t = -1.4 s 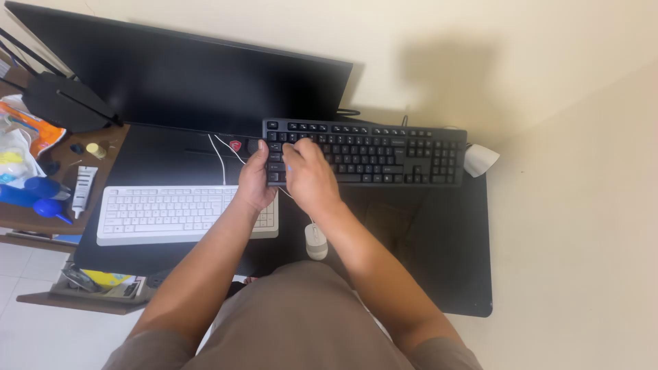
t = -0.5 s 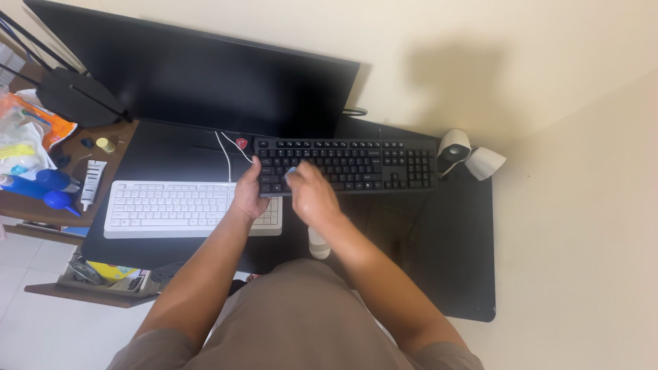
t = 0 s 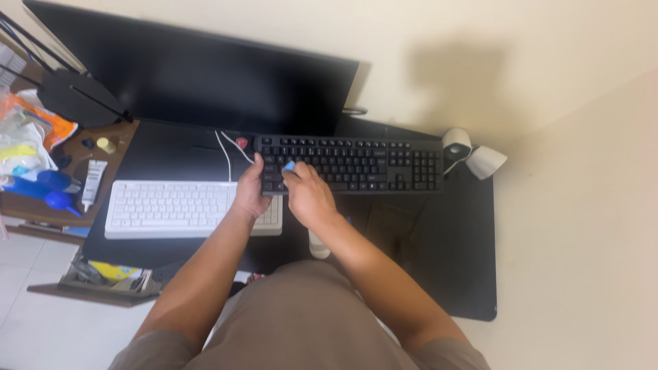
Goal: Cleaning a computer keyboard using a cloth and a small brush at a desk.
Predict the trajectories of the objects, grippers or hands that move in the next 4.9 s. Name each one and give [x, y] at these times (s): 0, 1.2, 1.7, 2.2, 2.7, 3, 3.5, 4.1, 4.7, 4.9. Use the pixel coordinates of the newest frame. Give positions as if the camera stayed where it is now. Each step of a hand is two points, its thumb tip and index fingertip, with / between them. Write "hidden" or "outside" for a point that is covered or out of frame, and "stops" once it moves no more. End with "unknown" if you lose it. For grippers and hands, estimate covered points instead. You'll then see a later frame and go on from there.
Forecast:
black keyboard: [349, 165] [353, 166] [348, 160] [344, 156] [348, 161] [343, 155] [343, 155] [340, 161] [339, 149] [340, 147]
blue cleaning cloth: [290, 166] [304, 164] [309, 160] [314, 162] [322, 150] [314, 161] [318, 161] [326, 167] [335, 153] [329, 150]
left hand: [256, 154]/[276, 159] [258, 151]/[280, 152] [251, 145]/[273, 149] [247, 144]/[268, 146] [252, 147]/[273, 150] [245, 147]/[267, 146] [247, 146]/[268, 145] [248, 149]/[266, 147] [238, 144]/[260, 143] [237, 143]/[258, 140]
right hand: [289, 184]/[284, 175] [309, 165]/[303, 159] [312, 168]/[307, 163] [316, 168]/[310, 163] [325, 156]/[318, 151] [317, 174]/[310, 165] [321, 175]/[312, 165] [333, 170]/[325, 165] [336, 157]/[330, 151] [329, 163]/[323, 154]

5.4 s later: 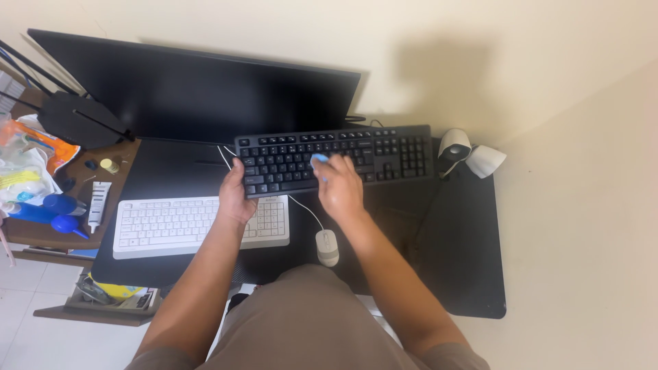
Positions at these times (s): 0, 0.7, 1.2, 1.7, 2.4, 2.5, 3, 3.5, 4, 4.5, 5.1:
black keyboard: [334, 159] [328, 166] [328, 166] [326, 161] [329, 156] [332, 156] [331, 161] [328, 150] [323, 142] [319, 142] [321, 151]
blue cleaning cloth: [320, 160] [326, 176] [327, 177] [333, 173] [345, 159] [341, 157] [338, 163] [359, 198] [354, 193] [364, 184] [344, 152]
left hand: [234, 160]/[256, 159] [235, 158]/[254, 159] [235, 158]/[252, 159] [230, 153]/[246, 152] [225, 153]/[245, 151] [225, 151]/[245, 148] [232, 152]/[248, 153] [217, 137]/[237, 138] [296, 186]/[303, 168] [295, 174]/[291, 178] [296, 180]/[295, 183]
right hand: [324, 174]/[315, 169] [333, 180]/[325, 175] [334, 181]/[328, 176] [335, 179]/[330, 172] [344, 159]/[342, 152] [340, 158]/[338, 153] [340, 170]/[335, 167] [380, 186]/[365, 187] [371, 173]/[362, 184] [365, 178]/[365, 177] [346, 156]/[338, 149]

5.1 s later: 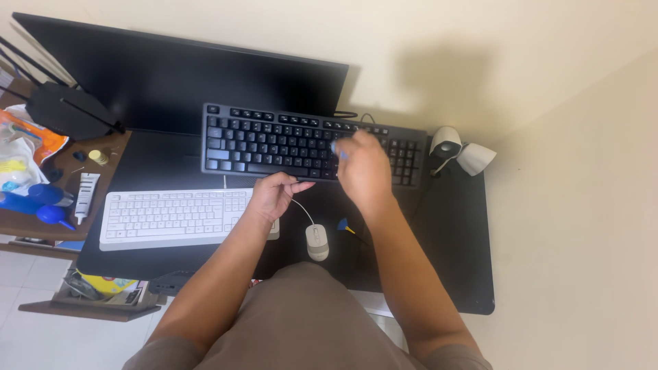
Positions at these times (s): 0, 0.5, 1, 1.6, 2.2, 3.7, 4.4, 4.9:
black keyboard: [315, 148] [314, 157] [307, 147] [308, 148] [297, 141] [292, 144] [307, 147] [340, 148]
blue cleaning cloth: [337, 149] [340, 151] [334, 154] [337, 151] [339, 159] [375, 168] [393, 161] hidden
left hand: [289, 178]/[288, 180] [289, 186]/[288, 186] [283, 177]/[293, 165] [285, 177]/[294, 167] [276, 172]/[283, 167] [271, 173]/[275, 174] [284, 178]/[281, 183] [300, 174]/[312, 165]
right hand: [339, 152]/[331, 146] [340, 159]/[333, 151] [336, 159]/[329, 148] [340, 157]/[333, 145] [339, 167]/[334, 155] [377, 172]/[376, 168] [380, 164]/[391, 152] [358, 177]/[346, 161]

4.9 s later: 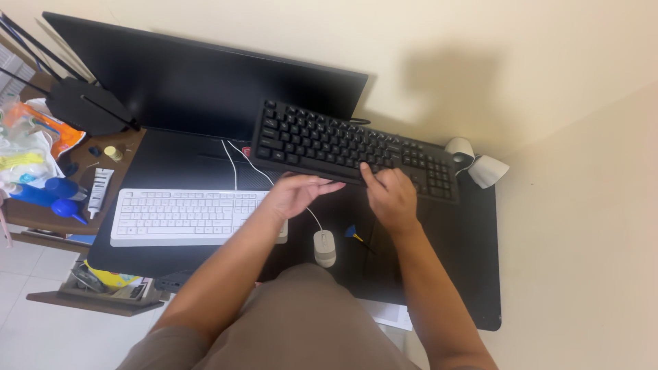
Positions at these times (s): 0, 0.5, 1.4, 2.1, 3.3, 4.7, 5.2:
black keyboard: [355, 153] [368, 159] [363, 157] [368, 157] [364, 142] stops
blue cleaning cloth: hidden hidden [323, 169] [292, 158] [306, 162] [317, 156] [316, 155]
left hand: [314, 178]/[326, 169] [270, 171]/[293, 139] [282, 183]/[296, 135] [290, 184]/[298, 141] [279, 173]/[287, 126] [278, 173]/[285, 126] [271, 169]/[280, 125]
right hand: [371, 183]/[360, 166] [384, 187]/[369, 175] [323, 166]/[314, 156] [297, 154]/[294, 149] [312, 158]/[305, 152] [319, 151]/[317, 146] [320, 148]/[315, 144]

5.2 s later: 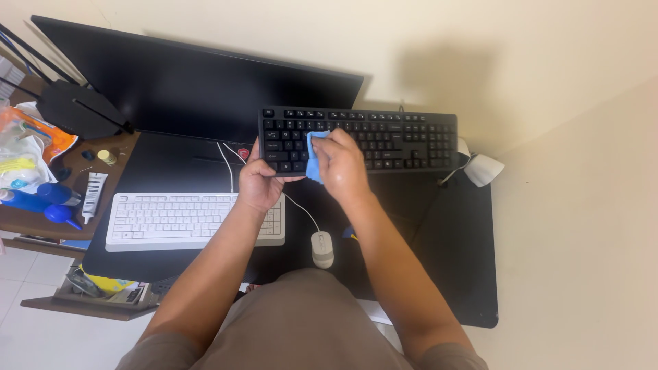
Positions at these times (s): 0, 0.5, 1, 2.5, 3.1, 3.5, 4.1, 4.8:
black keyboard: [358, 141] [356, 142] [355, 143] [352, 149] [351, 146] [352, 156] [344, 151] [345, 149]
blue cleaning cloth: [314, 154] [321, 154] [321, 158] [334, 153] [333, 154] [339, 171] [338, 166] [326, 156]
left hand: [269, 169]/[277, 125] [262, 170]/[273, 125] [262, 170]/[274, 127] [259, 172]/[275, 132] [259, 170]/[273, 130] [264, 170]/[280, 132] [255, 169]/[268, 129] [252, 172]/[262, 135]
right hand: [317, 147]/[313, 143] [324, 148]/[322, 143] [326, 154]/[318, 148] [338, 141]/[335, 136] [339, 146]/[338, 144] [349, 168]/[342, 165] [344, 156]/[340, 154] [329, 151]/[327, 151]

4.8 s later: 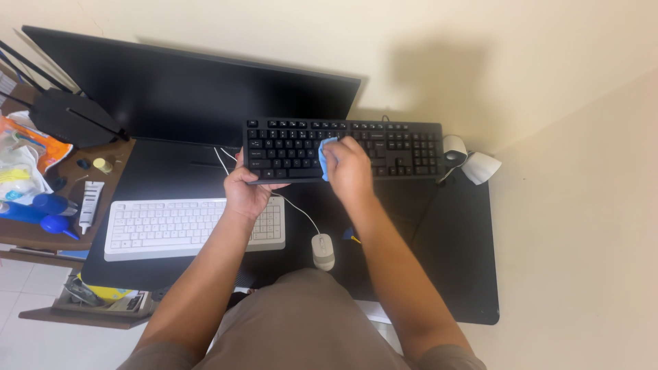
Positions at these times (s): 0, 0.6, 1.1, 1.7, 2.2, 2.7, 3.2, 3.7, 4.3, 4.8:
black keyboard: [343, 150] [342, 160] [344, 154] [340, 158] [340, 157] [343, 149] [335, 159] [334, 157] [328, 157] [321, 154]
blue cleaning cloth: [325, 157] [330, 168] [330, 163] [333, 167] [334, 165] [351, 208] [342, 209] [351, 146] [338, 149] [336, 160]
left hand: [251, 174]/[260, 137] [253, 176]/[265, 136] [256, 171]/[266, 135] [256, 173]/[264, 136] [250, 174]/[258, 133] [245, 160]/[262, 137] [309, 175]/[322, 172] [306, 174]/[317, 167] [303, 178]/[314, 170] [300, 180]/[309, 176]
right hand: [327, 152]/[325, 152] [333, 157]/[336, 157] [334, 154]/[336, 152] [337, 165]/[337, 164] [338, 161]/[340, 161] [378, 184]/[356, 179] [362, 181]/[342, 184] [348, 149]/[351, 141] [347, 149]/[350, 132] [350, 164]/[341, 163]

